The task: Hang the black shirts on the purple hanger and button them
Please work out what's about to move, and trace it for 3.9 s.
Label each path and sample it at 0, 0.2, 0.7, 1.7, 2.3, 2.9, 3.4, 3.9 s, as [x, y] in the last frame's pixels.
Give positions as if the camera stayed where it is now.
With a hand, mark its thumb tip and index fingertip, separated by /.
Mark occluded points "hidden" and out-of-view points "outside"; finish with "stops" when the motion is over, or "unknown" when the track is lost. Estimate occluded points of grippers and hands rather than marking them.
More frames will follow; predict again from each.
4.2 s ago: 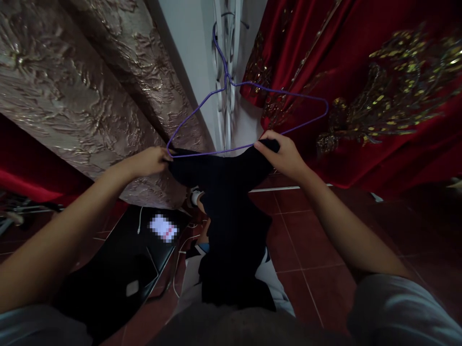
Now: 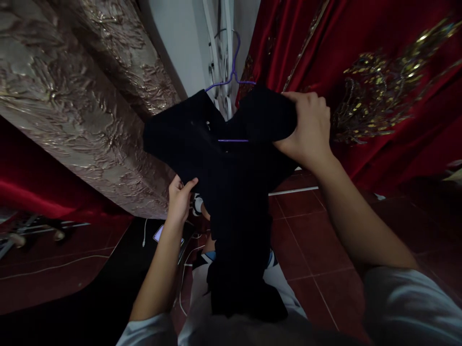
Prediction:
black shirt: [235, 183] [237, 197] [224, 200] [233, 189] [233, 184] [234, 198] [238, 202] [237, 226]
purple wire hanger: [233, 83] [231, 98] [233, 104] stops
left hand: [196, 180]/[192, 172] [195, 191]/[193, 187] [191, 211]/[186, 205] [232, 213]/[234, 208] [247, 211]/[244, 210] [212, 122]/[210, 122] [202, 163]/[199, 166] [229, 159]/[238, 165]
right hand: [270, 134]/[282, 99] [280, 144]/[282, 107] [232, 189]/[237, 183] [235, 208]/[242, 218] [250, 106]/[244, 126] [233, 149]/[239, 159] [239, 167]/[242, 175] [229, 169]/[229, 170]

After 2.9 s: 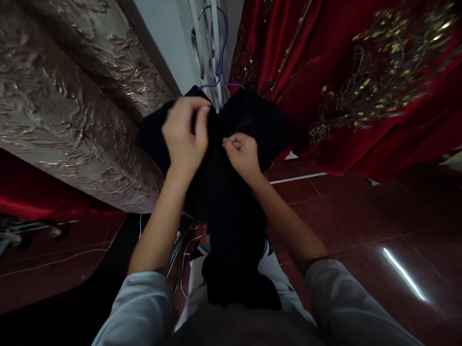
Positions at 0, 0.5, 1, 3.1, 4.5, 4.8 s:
black shirt: [225, 192] [231, 195] [229, 221] [232, 175] [221, 187] [224, 166]
purple wire hanger: [221, 85] [221, 85] [221, 85] [216, 82] [164, 97] [194, 38]
left hand: [196, 107]/[194, 108] [192, 155]/[189, 158] [218, 150]/[229, 156] [173, 96]/[170, 104] [165, 129]/[152, 99] [206, 166]/[205, 157]
right hand: [223, 138]/[231, 149] [231, 158]/[234, 167] [220, 162]/[220, 162] [307, 92]/[274, 124] [276, 80]/[269, 87] [306, 88]/[303, 86]

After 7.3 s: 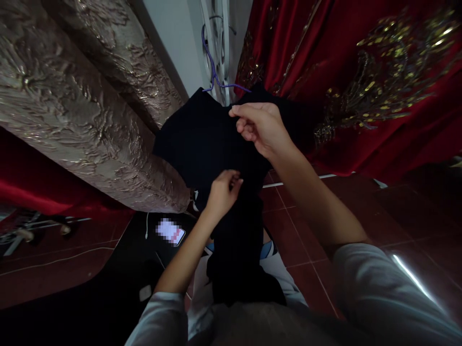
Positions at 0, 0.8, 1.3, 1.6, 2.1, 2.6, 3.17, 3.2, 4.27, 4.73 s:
black shirt: [231, 165] [233, 184] [231, 185] [232, 185] [236, 188] [233, 194] [235, 219] [235, 219] [226, 207] [235, 181]
left hand: [237, 178]/[239, 175] [231, 117]/[226, 120] [229, 120]/[225, 123] [233, 119]/[227, 122] [158, 131]/[164, 127] [201, 162]/[201, 159] [226, 155]/[230, 163] [228, 162]/[227, 169] [172, 128]/[175, 118] [174, 109]/[171, 109]
right hand: [226, 107]/[233, 118] [224, 118]/[231, 127] [225, 114]/[227, 128] [226, 120]/[235, 131] [216, 157]/[224, 162] [242, 184]/[246, 187] [228, 157]/[230, 160] [228, 157]/[230, 159] [244, 141]/[248, 149] [297, 95]/[286, 108]

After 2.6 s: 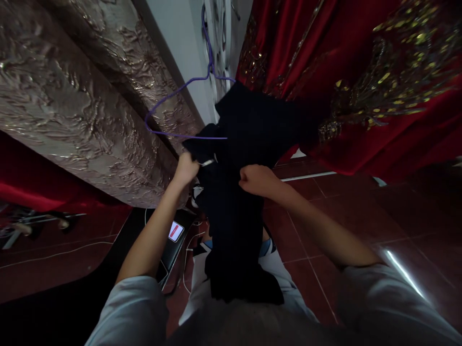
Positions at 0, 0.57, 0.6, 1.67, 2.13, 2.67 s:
black shirt: [232, 192] [235, 219] [235, 218] [226, 206] [235, 179] [236, 173]
left hand: [200, 159]/[200, 155] [227, 152]/[231, 160] [228, 159]/[227, 167] [170, 122]/[172, 111] [172, 101]/[168, 101] [179, 100]/[175, 103]
right hand: [242, 182]/[246, 185] [229, 153]/[230, 157] [228, 154]/[230, 156] [245, 137]/[250, 145] [304, 88]/[291, 102] unknown

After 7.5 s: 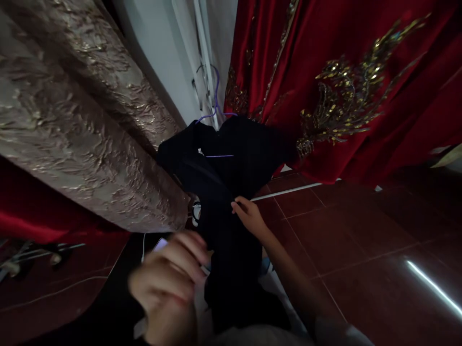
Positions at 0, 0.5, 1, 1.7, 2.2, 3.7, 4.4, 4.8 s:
black shirt: [227, 197] [228, 194] [230, 194] [230, 192] [223, 200] [232, 241] [227, 222] [228, 217]
right hand: [232, 203]/[233, 207] [239, 204]/[239, 198] [238, 204]/[238, 205] [225, 155]/[225, 164] [220, 135]/[224, 148] [229, 187]/[243, 187] [248, 153]/[258, 164] [253, 151]/[265, 160]

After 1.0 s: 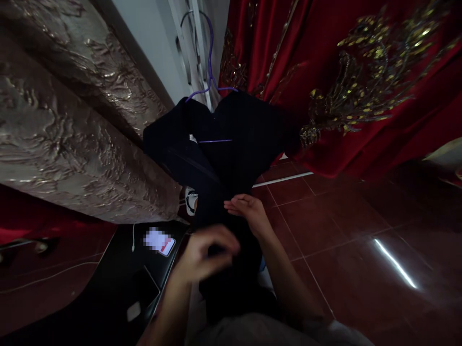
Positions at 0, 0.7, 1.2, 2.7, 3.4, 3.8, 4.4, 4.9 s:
black shirt: [224, 187] [223, 185] [215, 198] [225, 243] [220, 217] [220, 212] [221, 213] [226, 192]
purple wire hanger: [212, 90] [212, 90] [212, 90] [212, 90] [212, 90] [217, 93] [210, 94] [201, 89]
left hand: [228, 246]/[229, 239] [223, 197]/[223, 201] [207, 128]/[204, 123] unknown
right hand: [232, 198]/[232, 199] [218, 143]/[218, 154] [211, 117]/[216, 134] [222, 181]/[238, 183] [244, 141]/[256, 154] [250, 138]/[263, 149] [268, 148]/[266, 141] unknown

